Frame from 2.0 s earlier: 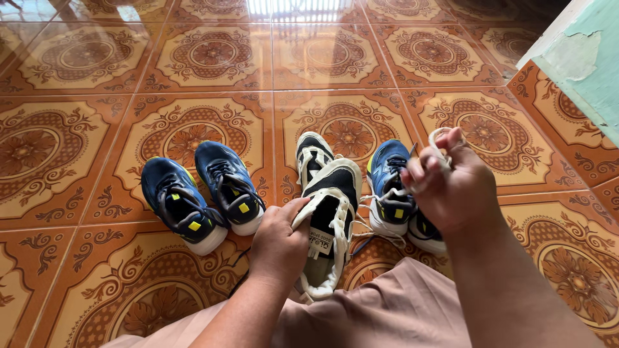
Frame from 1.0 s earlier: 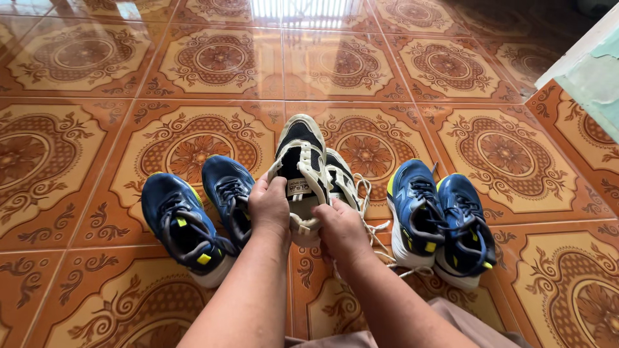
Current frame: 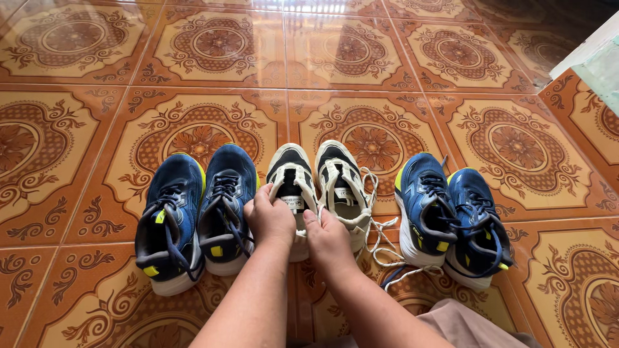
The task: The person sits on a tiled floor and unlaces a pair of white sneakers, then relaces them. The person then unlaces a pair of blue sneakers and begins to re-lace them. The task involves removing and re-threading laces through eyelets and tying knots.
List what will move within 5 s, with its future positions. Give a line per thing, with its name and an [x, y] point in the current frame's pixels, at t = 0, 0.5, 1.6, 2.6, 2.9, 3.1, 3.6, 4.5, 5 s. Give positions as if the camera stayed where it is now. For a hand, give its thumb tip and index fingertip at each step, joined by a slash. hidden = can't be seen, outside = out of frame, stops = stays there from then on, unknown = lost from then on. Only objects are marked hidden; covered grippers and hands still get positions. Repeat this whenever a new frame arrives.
white and black sneaker: [291, 191] [304, 222] [304, 222] [304, 222] [295, 202] [295, 178] [302, 121] [301, 110] [296, 115]
white and black sneaker: [342, 190] [342, 190] [342, 190] [342, 190] [342, 195] [336, 178] [332, 134] [335, 126] [335, 126]
white shoelace: hidden [420, 181] [362, 297] [316, 289] [273, 211] [275, 188] [295, 168] [280, 139] [276, 151]
white shoelace: [383, 240] [383, 240] [383, 240] [383, 240] [383, 240] [371, 170] [352, 187] [358, 186] [356, 145]
left hand: [275, 198]/[268, 184] [380, 195]/[388, 178] [267, 134]/[259, 117] [309, 186]/[314, 183] [281, 209]/[267, 191] [288, 201]/[276, 186] [296, 150]/[293, 139] [292, 122]/[277, 121] [292, 128]/[272, 116]
right hand: [309, 211]/[301, 223] [468, 99]/[428, 112] [387, 213]/[375, 223] [374, 157]/[363, 162] [352, 204]/[367, 200] [343, 202]/[357, 188] [338, 157]/[342, 150] [360, 185]/[367, 170] [367, 128]/[376, 116]

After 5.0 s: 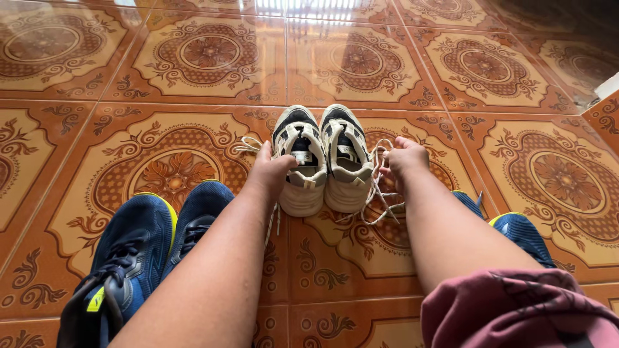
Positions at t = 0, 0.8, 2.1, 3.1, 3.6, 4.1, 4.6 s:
white and black sneaker: [300, 159] [311, 256] stops
white shoelace: [379, 189] [468, 323] stops
blue sneaker with yellow trim: [200, 220] [241, 254] [331, 323] [334, 344] [337, 340] [334, 333] [342, 342]
navy blue shoelace: [193, 235] [193, 235] [333, 301] [330, 317] [336, 335] [340, 327] [356, 311]
left hand: [294, 158]/[271, 140] [238, 194]/[228, 174] outside/[319, 283] [324, 334]/[313, 302] [330, 341]/[323, 322] [333, 336]/[323, 321] [332, 336]/[325, 324]
right hand: [384, 156]/[394, 140] [329, 215]/[336, 197] outside/[342, 294] [341, 335]/[337, 299] [350, 328]/[344, 315] [340, 327]/[333, 305] [368, 284]/[362, 258]

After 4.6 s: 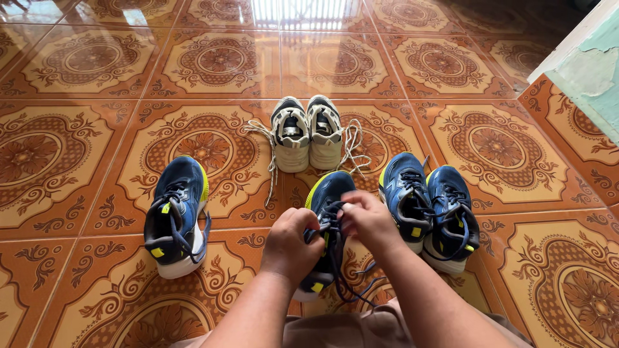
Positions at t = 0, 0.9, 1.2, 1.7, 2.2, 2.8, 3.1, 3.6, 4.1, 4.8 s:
blue sneaker with yellow trim: [324, 237] [328, 231] [329, 233] [338, 236] [333, 242] [330, 249] [325, 256] [324, 254] [328, 252] [327, 244]
navy blue shoelace: [334, 220] [337, 214] [329, 217] [344, 218] [338, 226] [344, 230] [331, 232] [325, 234] [333, 231] [346, 226]
left hand: [317, 234]/[312, 225] [313, 232]/[310, 224] [316, 232]/[313, 225] [323, 239]/[323, 234] [321, 242]/[320, 234] [322, 244]/[320, 234] [318, 250]/[316, 230] [320, 246]/[316, 231] [322, 249]/[319, 232] [316, 242]/[313, 226]
right hand: [342, 205]/[339, 190] [369, 194]/[366, 198] [337, 214]/[329, 197] [350, 189]/[346, 188] [342, 210]/[335, 191] [350, 193]/[350, 182] [343, 220]/[342, 215] [330, 245]/[330, 244] [352, 229]/[351, 235] [405, 204]/[384, 191]

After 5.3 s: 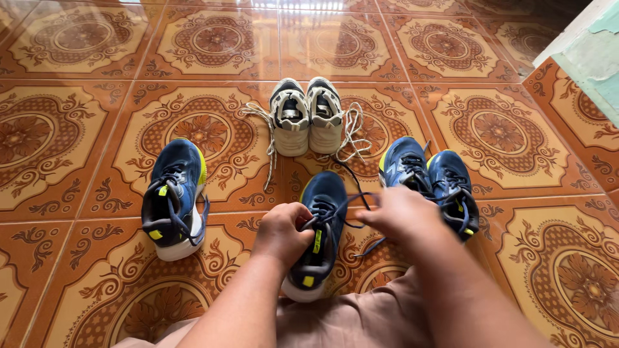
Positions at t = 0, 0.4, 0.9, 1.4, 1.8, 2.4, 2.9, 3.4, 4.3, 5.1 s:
blue sneaker with yellow trim: [317, 235] [324, 238] [336, 221] [333, 237] [332, 235] [331, 241] [334, 228] [334, 242] [324, 236] [325, 238]
navy blue shoelace: [340, 208] [322, 223] [336, 212] [328, 221] [338, 212] [331, 224] [361, 197] [334, 221] [334, 210] [323, 214]
left hand: [309, 230]/[307, 216] [317, 230]/[315, 221] [322, 226]/[322, 217] [324, 230]/[322, 219] [322, 227]/[322, 218] [328, 233]/[326, 224] [324, 225]/[322, 217] [330, 231]/[330, 222] [318, 233]/[322, 214] [309, 198]/[319, 210]
right hand: [360, 209]/[373, 202] [329, 222]/[324, 220] [348, 202]/[357, 201] [335, 213]/[334, 211] [345, 190]/[343, 179] [337, 222]/[332, 219] [399, 160]/[398, 161] [335, 218]/[332, 212] [353, 220]/[355, 216] [339, 226]/[335, 223]

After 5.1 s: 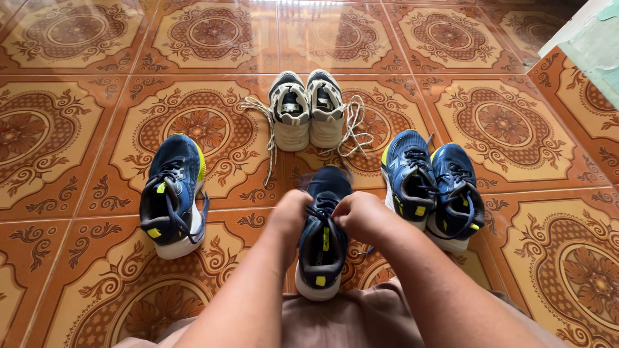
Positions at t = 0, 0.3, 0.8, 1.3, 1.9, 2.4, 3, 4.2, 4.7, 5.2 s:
blue sneaker with yellow trim: [324, 233] [323, 232] [328, 225] [329, 221] [336, 211] [324, 219] [319, 218] [331, 214] [331, 223] [331, 220]
navy blue shoelace: [321, 209] [314, 193] [315, 191] [325, 198] [335, 195] [338, 202] [323, 193] [336, 195] [324, 207] [346, 202]
left hand: [308, 194]/[318, 205] [325, 243]/[303, 195] [312, 216]/[299, 189] [315, 215]/[314, 200] [316, 209]/[319, 192] [306, 211]/[307, 194] [301, 212]/[301, 195] [316, 214]/[318, 198] [321, 216]/[321, 202] [320, 218]/[320, 205]
right hand: [338, 221]/[334, 218] [328, 224]/[331, 222] [327, 217]/[332, 214] [351, 199]/[348, 203] [380, 178]/[357, 154] [370, 171]/[371, 154] [346, 201]/[343, 204] [348, 187]/[347, 185] [334, 209]/[332, 201] [365, 167]/[364, 157]

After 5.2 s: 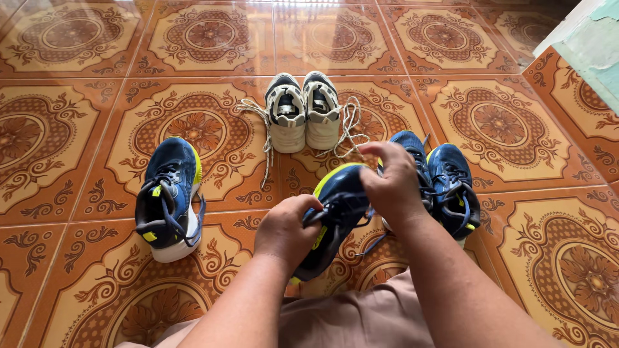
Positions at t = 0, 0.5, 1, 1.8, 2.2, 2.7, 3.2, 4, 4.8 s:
blue sneaker with yellow trim: [329, 221] [326, 228] [325, 216] [336, 225] [332, 231] [337, 235] [323, 227] [327, 220] [323, 222]
navy blue shoelace: [343, 203] [321, 214] [341, 194] [352, 194] [341, 210] [340, 204] [333, 205] [332, 195] [340, 193]
left hand: [318, 220]/[318, 206] [319, 222]/[317, 208] [309, 216]/[308, 202] [321, 224]/[321, 211] [321, 225]/[321, 211] [326, 229]/[328, 215] [311, 219]/[307, 206] [306, 215]/[311, 194] [303, 215]/[305, 194]
right hand: [363, 168]/[361, 157] [332, 209]/[326, 205] [368, 171]/[367, 173] [390, 145]/[387, 145] [343, 193]/[334, 176] [353, 174]/[346, 170] [343, 201]/[343, 196] [351, 187]/[353, 192] [365, 164]/[361, 166]

